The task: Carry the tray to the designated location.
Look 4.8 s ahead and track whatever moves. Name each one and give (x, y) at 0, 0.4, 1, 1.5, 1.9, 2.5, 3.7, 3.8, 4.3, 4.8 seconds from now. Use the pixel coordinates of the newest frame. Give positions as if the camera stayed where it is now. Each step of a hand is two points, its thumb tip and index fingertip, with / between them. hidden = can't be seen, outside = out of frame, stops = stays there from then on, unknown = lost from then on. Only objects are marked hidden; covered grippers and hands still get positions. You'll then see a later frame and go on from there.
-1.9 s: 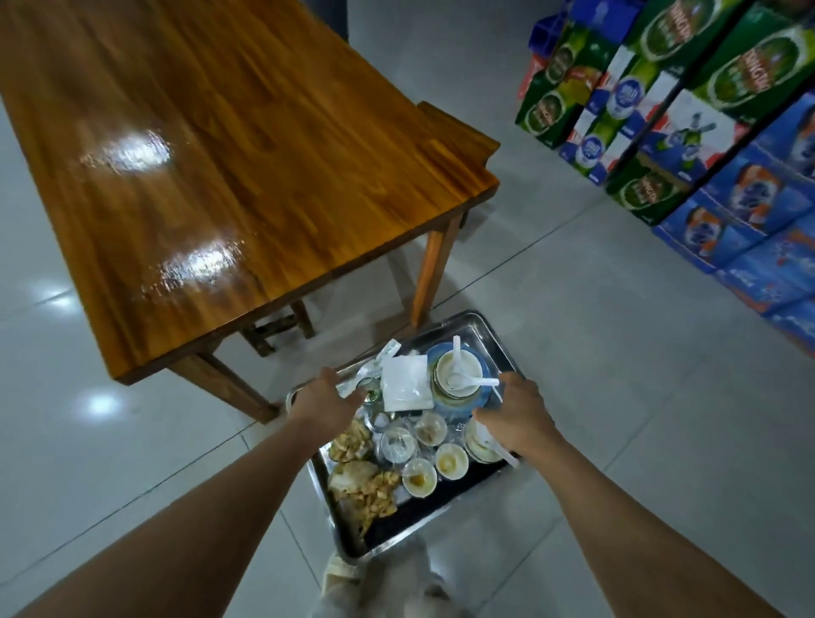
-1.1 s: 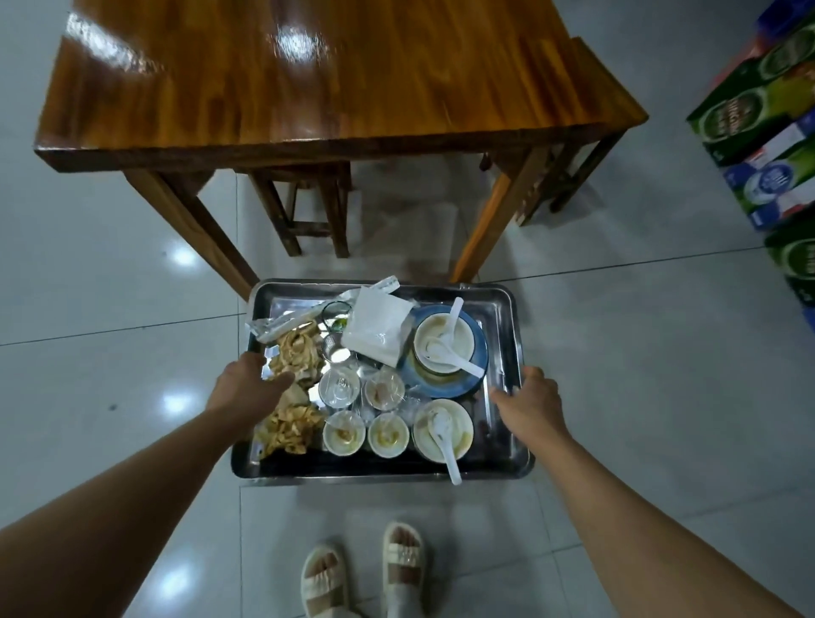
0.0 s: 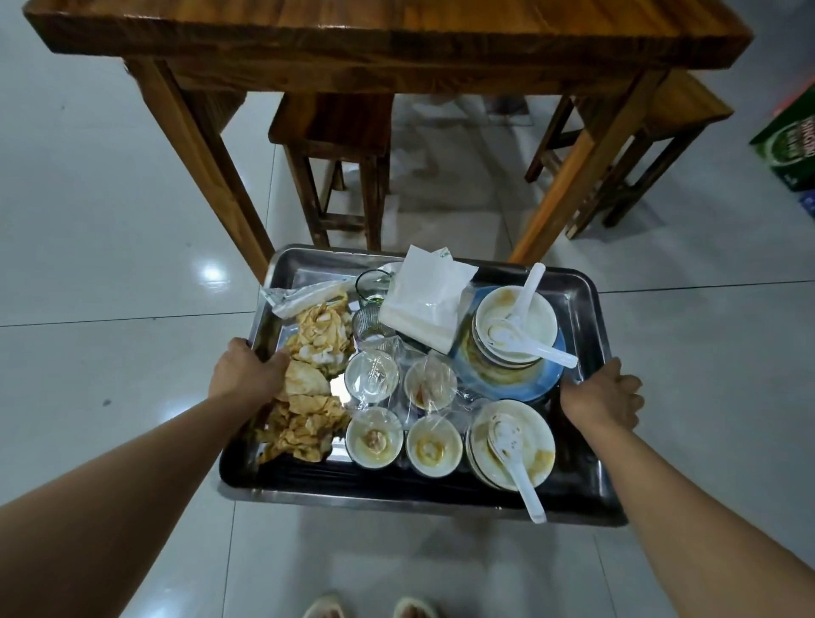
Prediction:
metal tray of dirty dishes: (427, 380) (426, 379) (427, 382) (412, 406) (373, 392) outside outside outside outside outside
left hand: (285, 348)/(250, 353) (280, 344)/(246, 354) (258, 345)/(250, 359) (182, 364)/(170, 385) outside unknown
right hand: (562, 373)/(614, 361) (575, 369)/(611, 355) (598, 374)/(607, 356) (623, 386)/(635, 368) (776, 330)/(780, 299) unknown

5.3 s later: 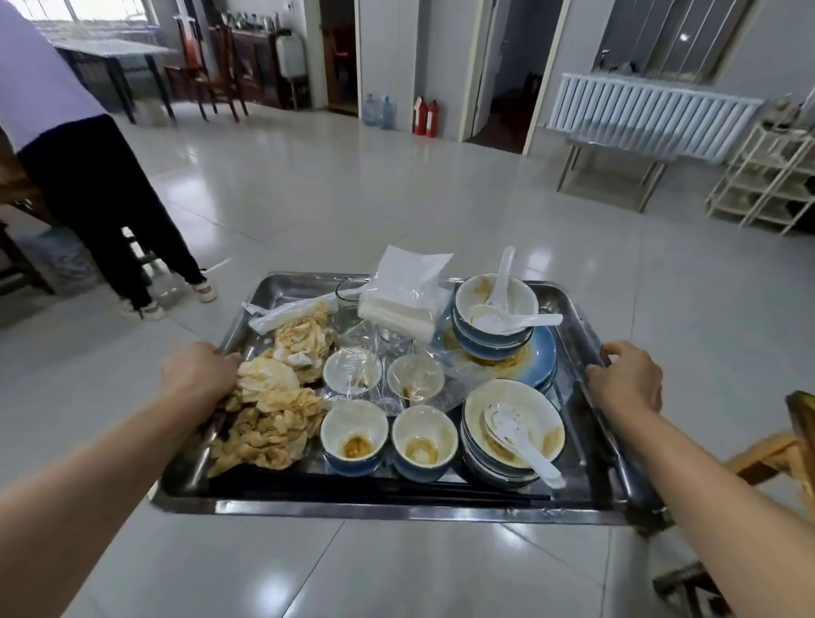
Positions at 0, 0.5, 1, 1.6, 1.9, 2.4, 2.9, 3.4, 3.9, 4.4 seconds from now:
metal tray of dirty dishes: (410, 391) (418, 252) (421, 182) (381, 138) (365, 123) (338, 102) (300, 87) (265, 74) (218, 68) (177, 60)
left hand: (237, 350)/(220, 368) (308, 228)/(295, 239) (334, 171)/(325, 180) (315, 131)/(309, 137) (305, 116)/(300, 123) (287, 99)/(283, 105) (254, 84)/(252, 89) (224, 75)/(225, 76) (179, 67)/(179, 69) (140, 60)/(139, 63)
right hand: (598, 366)/(600, 348) (539, 238)/(535, 230) (501, 164)/(499, 160) (441, 123)/(441, 120) (418, 109)/(418, 107) (379, 89)/(378, 87) (338, 76)/(337, 75) (295, 62)/(293, 62) (248, 58)/(247, 57) (202, 50)/(200, 49)

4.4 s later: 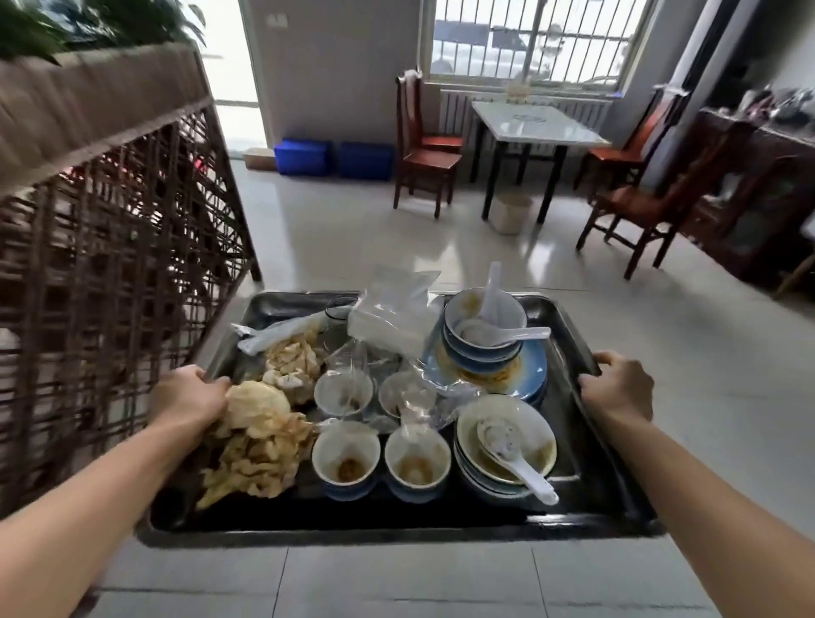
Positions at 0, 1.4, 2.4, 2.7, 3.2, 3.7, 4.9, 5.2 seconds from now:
metal tray of dirty dishes: (402, 410) (363, 145) (337, 103) (331, 96) (332, 89) (340, 84) (365, 103) (367, 119)
left hand: (227, 378)/(213, 392) (300, 138)/(295, 144) (294, 96)/(291, 100) (292, 88)/(288, 92) (298, 82)/(295, 85) (311, 79)/(308, 82) (341, 102)/(339, 102) (344, 117)/(343, 117)
right hand: (589, 379)/(583, 361) (420, 131)/(422, 128) (376, 95)/(378, 94) (368, 89)/(369, 88) (364, 85)/(367, 85) (369, 80)/(371, 80) (389, 102)/(391, 101) (391, 118)/(393, 117)

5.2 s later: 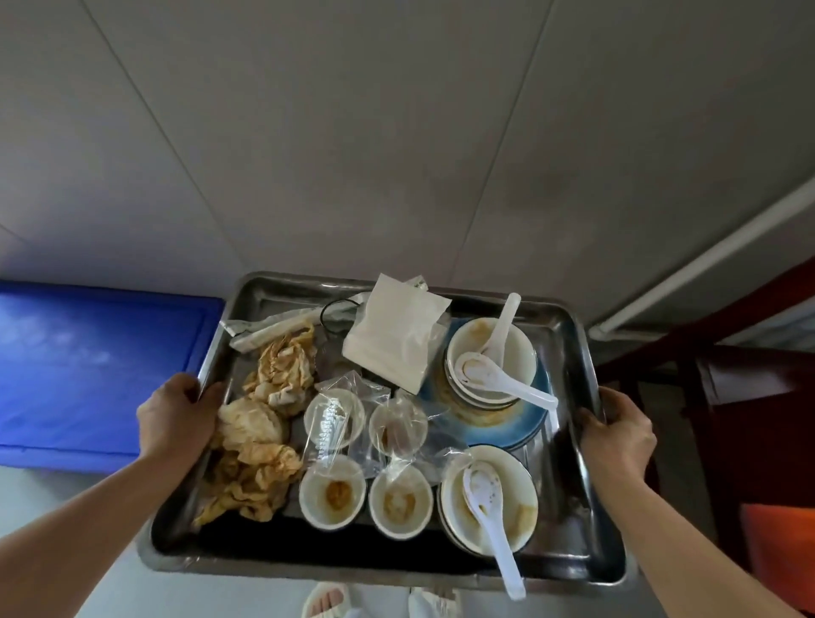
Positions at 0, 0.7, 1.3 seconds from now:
metal tray of dirty dishes: (399, 427) (397, 410) (393, 398)
left hand: (214, 382)/(201, 408) (285, 384)/(279, 394) (287, 374)/(282, 380)
right hand: (586, 412)/(592, 389) (513, 402)/(519, 389) (504, 389)/(508, 376)

